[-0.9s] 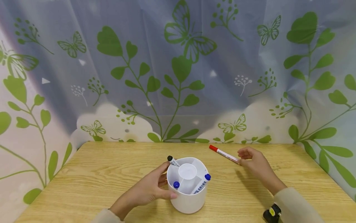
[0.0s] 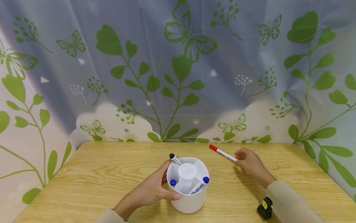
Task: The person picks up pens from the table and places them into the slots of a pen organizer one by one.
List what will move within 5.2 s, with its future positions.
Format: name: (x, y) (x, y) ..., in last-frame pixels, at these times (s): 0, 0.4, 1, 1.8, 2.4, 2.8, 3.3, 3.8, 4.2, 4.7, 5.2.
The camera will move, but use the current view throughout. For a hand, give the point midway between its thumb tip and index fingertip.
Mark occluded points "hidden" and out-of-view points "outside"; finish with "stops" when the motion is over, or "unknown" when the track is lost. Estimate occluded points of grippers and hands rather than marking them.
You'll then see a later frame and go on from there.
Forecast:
red-capped white marker: (225, 154) (225, 154) (225, 155) (229, 151) (229, 153) (229, 156) (228, 155) (226, 154) (218, 158) (212, 163) (207, 167)
right hand: (232, 156) (233, 159) (233, 158) (235, 149) (236, 145) (236, 142) (237, 137) (237, 135) (227, 139) (217, 145) (209, 150)

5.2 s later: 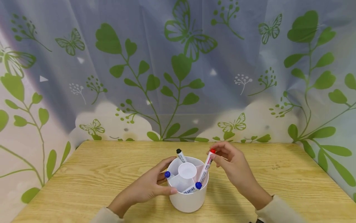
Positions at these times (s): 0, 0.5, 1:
red-capped white marker: (206, 167) (204, 171) (203, 175)
right hand: (208, 150) (205, 153) (203, 159)

